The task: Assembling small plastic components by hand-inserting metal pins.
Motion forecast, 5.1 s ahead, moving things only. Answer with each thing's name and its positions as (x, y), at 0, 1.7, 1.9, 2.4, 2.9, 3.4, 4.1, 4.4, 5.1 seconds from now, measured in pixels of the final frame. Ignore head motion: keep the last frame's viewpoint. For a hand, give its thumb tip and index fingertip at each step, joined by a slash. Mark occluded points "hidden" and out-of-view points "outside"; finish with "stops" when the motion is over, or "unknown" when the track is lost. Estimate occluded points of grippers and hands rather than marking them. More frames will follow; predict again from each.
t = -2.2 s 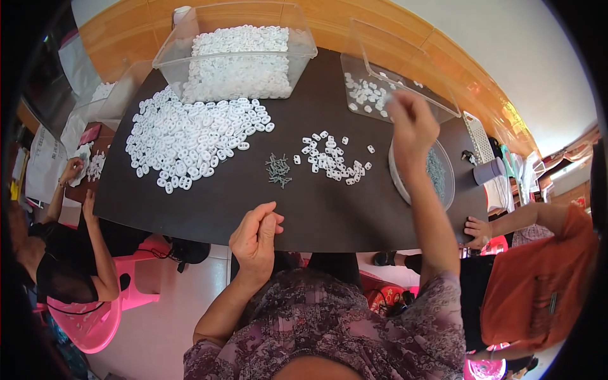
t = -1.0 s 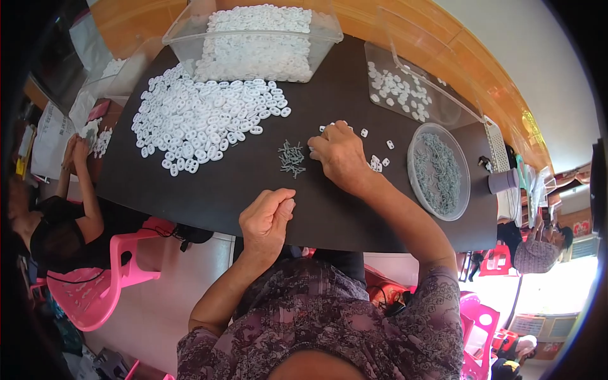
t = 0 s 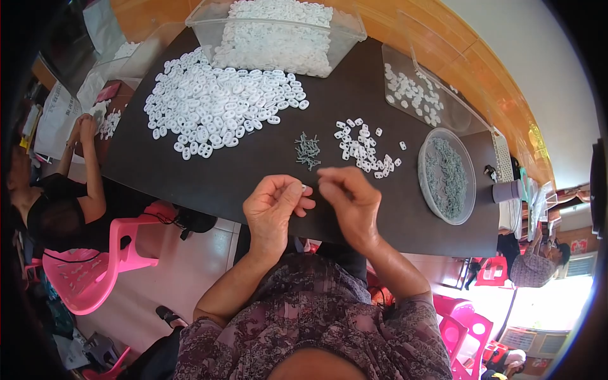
small white plastic insert: (303, 186) hidden hidden hidden hidden (303, 199) (307, 208) stops
small grey pin: hidden (322, 169) (321, 169) (328, 149) (321, 172) (312, 198) (313, 208) stops
right hand: (326, 186)/(326, 176) (335, 179)/(331, 173) (334, 176)/(330, 171) (337, 161)/(335, 155) (334, 147)/(333, 145) (321, 201)/(323, 192) (321, 211)/(322, 200) (320, 211)/(320, 200) (314, 213)/(315, 203)

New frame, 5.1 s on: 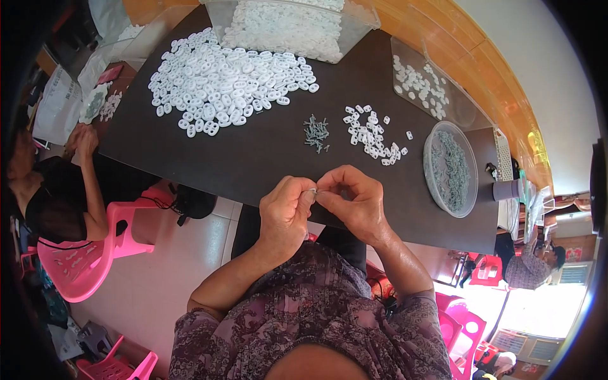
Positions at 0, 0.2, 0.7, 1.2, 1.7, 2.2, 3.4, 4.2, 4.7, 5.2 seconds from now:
small white plastic insert: (312, 191) (312, 189) (311, 182) (319, 178) (317, 179) (319, 180) (316, 186) stops
small grey pin: (316, 192) (315, 190) (316, 184) (324, 179) (323, 180) (324, 180) (323, 185) hidden hidden hidden
left hand: (313, 190)/(314, 189) (314, 188)/(314, 187) (311, 183)/(315, 181) (317, 176)/(321, 173) (316, 179)/(319, 176) (315, 178)/(319, 176) (318, 190)/(320, 179) (316, 191)/(317, 177) (317, 191)/(316, 175) unknown
right hand: (320, 197)/(322, 186) (320, 192)/(323, 182) (322, 184)/(322, 178) (380, 119)/(382, 117) (369, 119)/(376, 118) (378, 112)/(374, 107) (339, 178)/(334, 171) (332, 185)/(330, 177) stops

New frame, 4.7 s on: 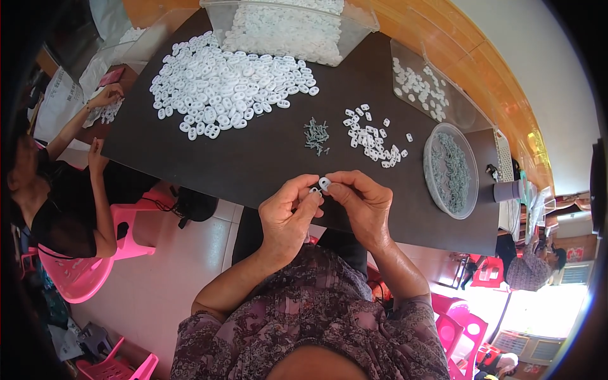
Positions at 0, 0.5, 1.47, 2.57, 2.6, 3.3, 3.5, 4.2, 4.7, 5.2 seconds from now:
right hand: (332, 188)/(330, 180) (331, 187)/(328, 179) (320, 199)/(320, 180) (319, 196)/(325, 177) (319, 196)/(325, 177) (321, 195)/(328, 174) (321, 196)/(328, 175) (317, 196)/(326, 175) (314, 196)/(320, 173) (310, 201)/(322, 182)

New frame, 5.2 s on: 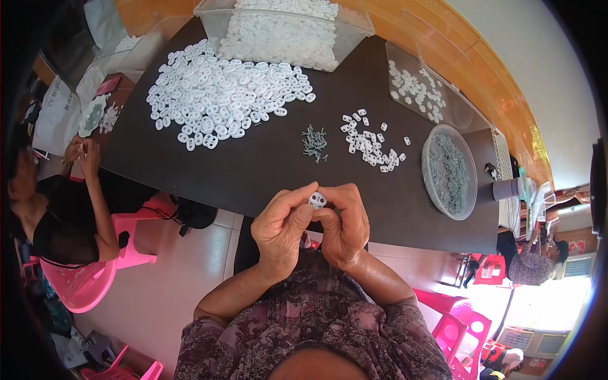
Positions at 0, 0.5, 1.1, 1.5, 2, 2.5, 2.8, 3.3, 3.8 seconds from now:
white oval plastic shell: (317, 200) (321, 213) (320, 216) (315, 219) (326, 201) hidden hidden hidden hidden
left hand: (308, 206)/(309, 186) (316, 223)/(316, 203) (314, 226)/(315, 205) (311, 223)/(311, 206) (316, 211)/(317, 187) (284, 188)/(283, 172) (280, 188)/(282, 174) (275, 197)/(278, 183) unknown
right hand: (310, 209)/(321, 191) (316, 220)/(326, 202) (321, 223)/(324, 205) (316, 222)/(319, 208) (334, 202)/(337, 195) (461, 70)/(462, 64) (425, 103)/(423, 91) (430, 187)/(433, 180) (539, 351)/(558, 328)

